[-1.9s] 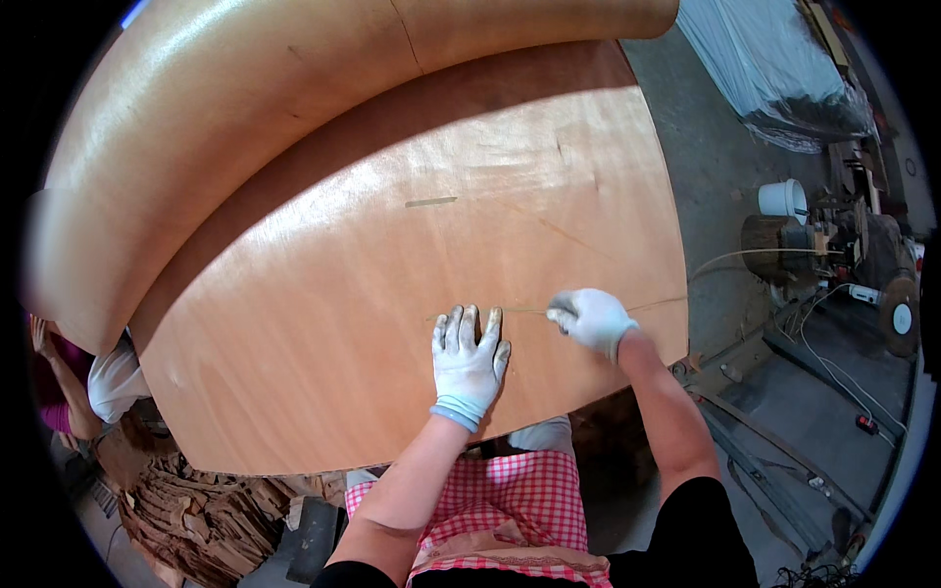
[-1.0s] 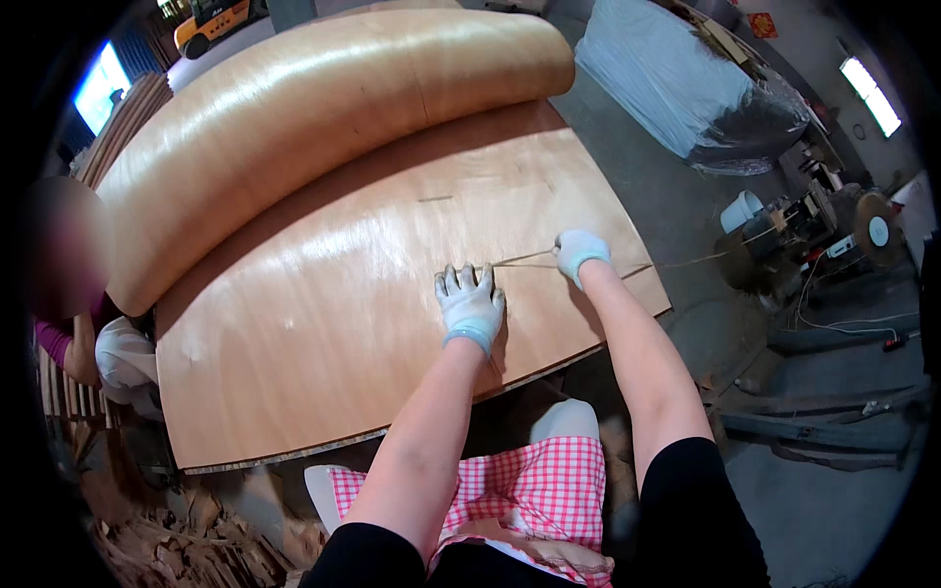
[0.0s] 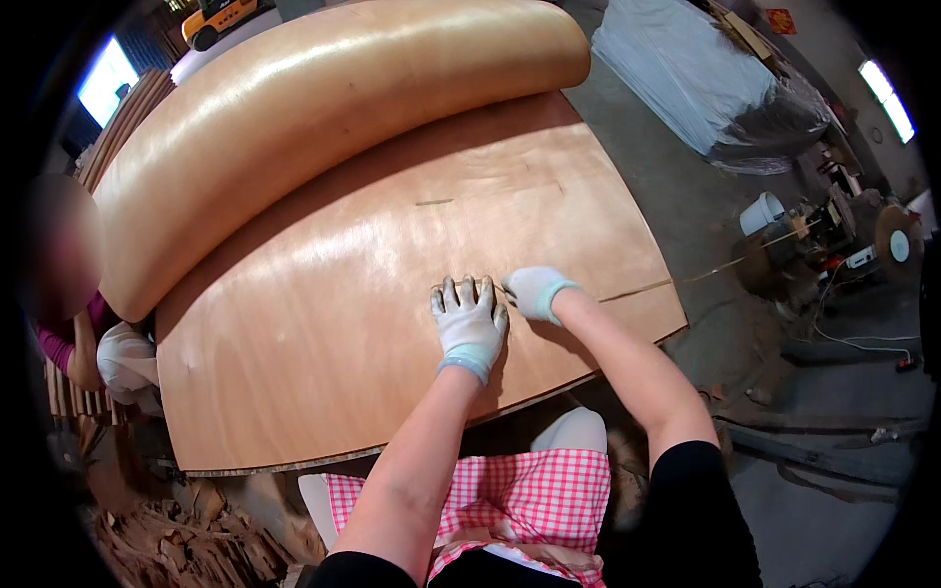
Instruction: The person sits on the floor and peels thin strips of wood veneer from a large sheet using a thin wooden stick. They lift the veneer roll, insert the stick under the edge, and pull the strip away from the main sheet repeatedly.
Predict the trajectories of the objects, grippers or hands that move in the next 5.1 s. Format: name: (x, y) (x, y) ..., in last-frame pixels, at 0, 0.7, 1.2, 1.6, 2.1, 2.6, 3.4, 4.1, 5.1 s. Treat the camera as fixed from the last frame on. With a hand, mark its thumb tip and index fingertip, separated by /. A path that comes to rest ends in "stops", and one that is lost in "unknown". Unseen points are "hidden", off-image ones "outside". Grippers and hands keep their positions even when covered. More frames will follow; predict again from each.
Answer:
thin brown veneer tape: (503, 290) (512, 272) (560, 238) (532, 279) (445, 401) (401, 421) (324, 451) (304, 453) (484, 398)
left hand: (499, 306)/(485, 277) (503, 305)/(489, 276) (504, 305)/(490, 276) (460, 295)/(437, 273) (432, 391)/(443, 379) (350, 420)/(357, 413) (217, 459)/(217, 458) (198, 454)/(198, 456) (419, 399)/(393, 366)
right hand: (516, 291)/(516, 289) (524, 272)/(526, 268) (558, 234)/(561, 232) (543, 293)/(548, 300) (451, 407)/(459, 402) (411, 415)/(412, 392) (527, 389)/(540, 387) (506, 396)/(519, 386) (527, 387)/(553, 373)

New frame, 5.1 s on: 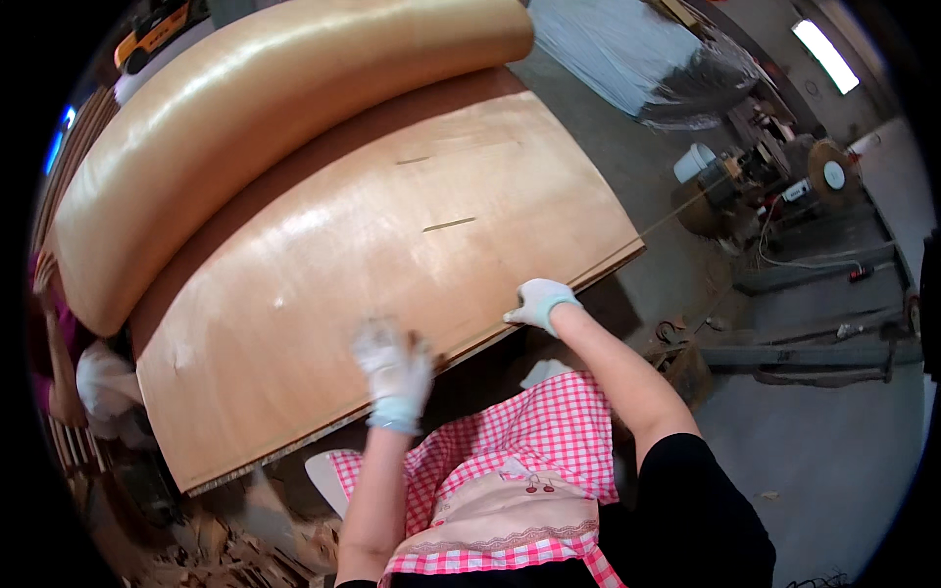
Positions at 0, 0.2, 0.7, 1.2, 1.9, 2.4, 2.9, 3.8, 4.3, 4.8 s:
thin brown veneer tape: (473, 337) (485, 326) (630, 251) (684, 232) (561, 340) (546, 354) (377, 392) (344, 462) (361, 460) (362, 457)
left hand: (414, 348)/(384, 319) (483, 328)/(449, 285) (465, 339)/(428, 295) (466, 335)/(429, 295) (451, 419)/(442, 406) (423, 413)/(421, 410) (256, 445)/(251, 450) (206, 525)/(209, 526) stops
right hand: (509, 322)/(528, 308) (499, 321)/(515, 310) (628, 252)/(625, 248) (641, 239)/(646, 243) (442, 425)/(440, 420) (419, 421)/(406, 392) (518, 338)/(521, 327) (579, 318)/(583, 320) stops

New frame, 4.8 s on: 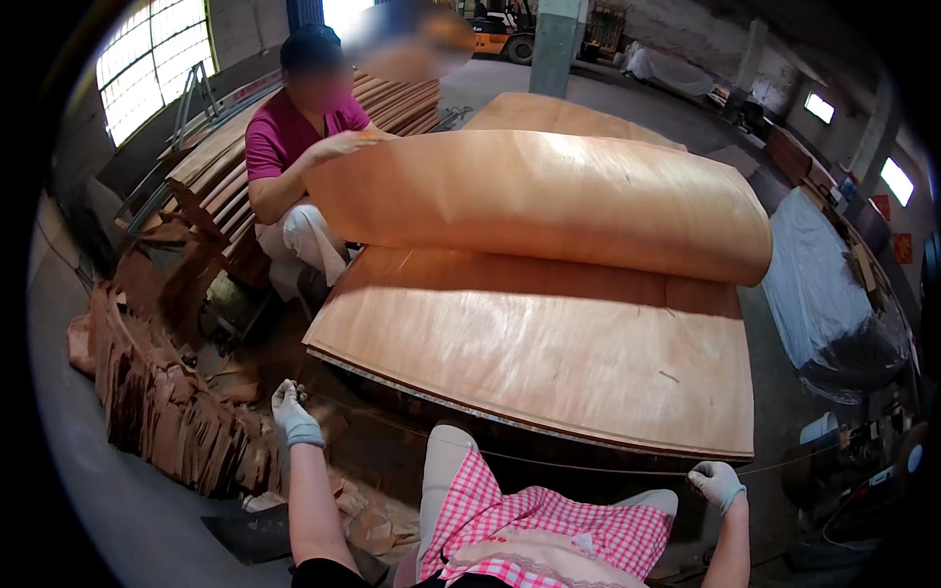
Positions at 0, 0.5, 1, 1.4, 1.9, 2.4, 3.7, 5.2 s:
thin brown veneer tape: (497, 454) (496, 452) (475, 442) (475, 418) (470, 415) (485, 418) (745, 457) (655, 466)
left hand: (286, 381)/(285, 383) (286, 382)/(287, 384) (295, 375)/(291, 376) (319, 355)/(312, 356) (316, 346)/(311, 349) (311, 346)/(292, 344) (573, 431)/(570, 382) (569, 459)/(569, 451)
right hand: (691, 476)/(690, 481) (691, 473)/(691, 477) (698, 471)/(697, 474) (699, 450)/(699, 455) (679, 448)/(681, 455) (659, 448)/(671, 453) (744, 458)/(743, 455) (581, 457)/(579, 442)

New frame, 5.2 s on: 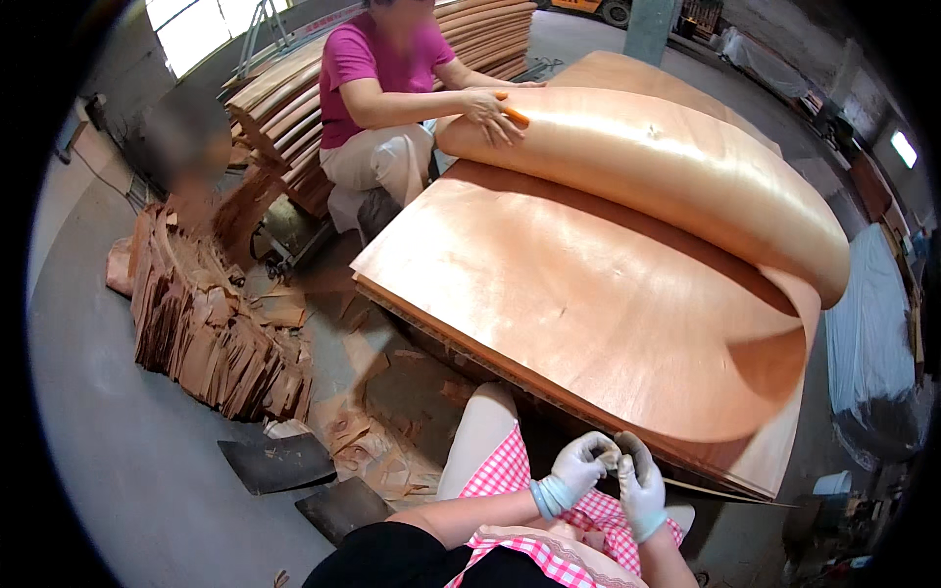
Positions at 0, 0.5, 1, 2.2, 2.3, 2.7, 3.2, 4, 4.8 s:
thin brown veneer tape: (691, 488) (528, 383) (529, 387) (766, 493) (763, 495) (796, 498) (722, 494) (510, 384) (662, 452)
left hand: (610, 456)/(611, 448) (378, 289)/(373, 290) (375, 282)/(368, 279) (629, 433)/(638, 378) (628, 434)/(637, 380) (648, 444)/(655, 414) (639, 478)/(640, 472) (372, 287)/(367, 286) (642, 432)/(647, 379)
right hand: (624, 459)/(624, 442) (714, 466)/(714, 469) (699, 465)/(707, 469) (765, 495)/(764, 492) (763, 496)/(763, 495) (753, 482)/(754, 484) (643, 476)/(641, 466) (699, 464)/(708, 467) (676, 456)/(680, 458)

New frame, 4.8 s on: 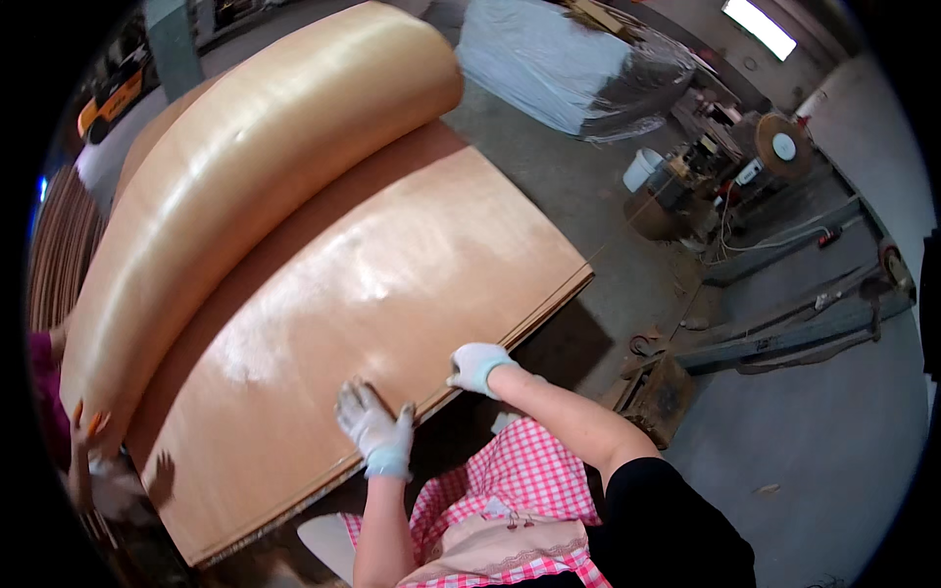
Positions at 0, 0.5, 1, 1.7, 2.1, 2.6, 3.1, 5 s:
thin brown veneer tape: (438, 397) (576, 279) (549, 325) (311, 492) (310, 490) (420, 407) (572, 284) (320, 483)
left hand: (403, 410)/(348, 382) (383, 429)/(331, 396) (460, 424)/(442, 414) (220, 542)/(217, 542) (204, 545)/(204, 548) (337, 439)/(292, 424) (394, 420)/(341, 388) (198, 552)/(195, 551)
right hand: (452, 381)/(462, 371) (574, 278)/(574, 273) (493, 382)/(490, 375) (486, 359)/(488, 356) (486, 358)/(502, 344) (461, 372)/(476, 357) (570, 284)/(569, 280) (484, 349)/(501, 333)

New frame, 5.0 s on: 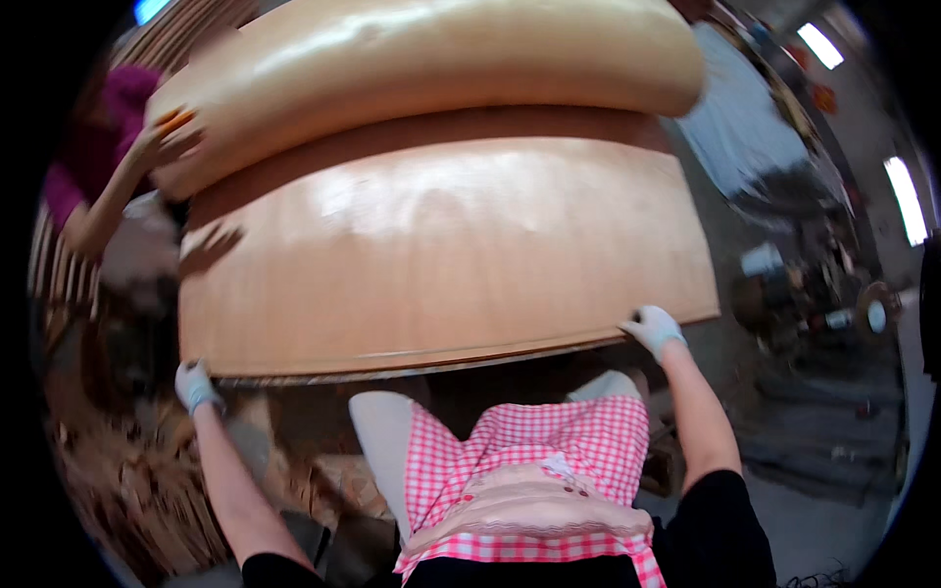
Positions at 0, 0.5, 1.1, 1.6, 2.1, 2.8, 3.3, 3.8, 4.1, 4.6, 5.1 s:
thin brown veneer tape: (419, 356) (595, 334) (706, 325) (699, 350) (426, 346) (472, 350) (611, 331) (766, 325) (716, 331) (467, 347) (415, 355)
left hand: (211, 351)/(206, 348) (560, 330)/(533, 281) (547, 336)/(524, 281) (618, 381)/(619, 364) (271, 347)/(272, 348) (266, 324)/(232, 318) (555, 335)/(528, 281) (552, 341)/(527, 285) (611, 362)/(601, 342) (361, 350)/(358, 347) (219, 351)/(215, 352)
right hand: (630, 328)/(644, 324) (612, 331)/(619, 330) (709, 321)/(710, 321) (625, 377)/(624, 373) (628, 332)/(628, 332) (629, 331)/(640, 328) (646, 327)/(645, 323) (717, 323)/(720, 326) (661, 338)/(661, 334) (599, 349)/(598, 345) (638, 331)/(649, 328)

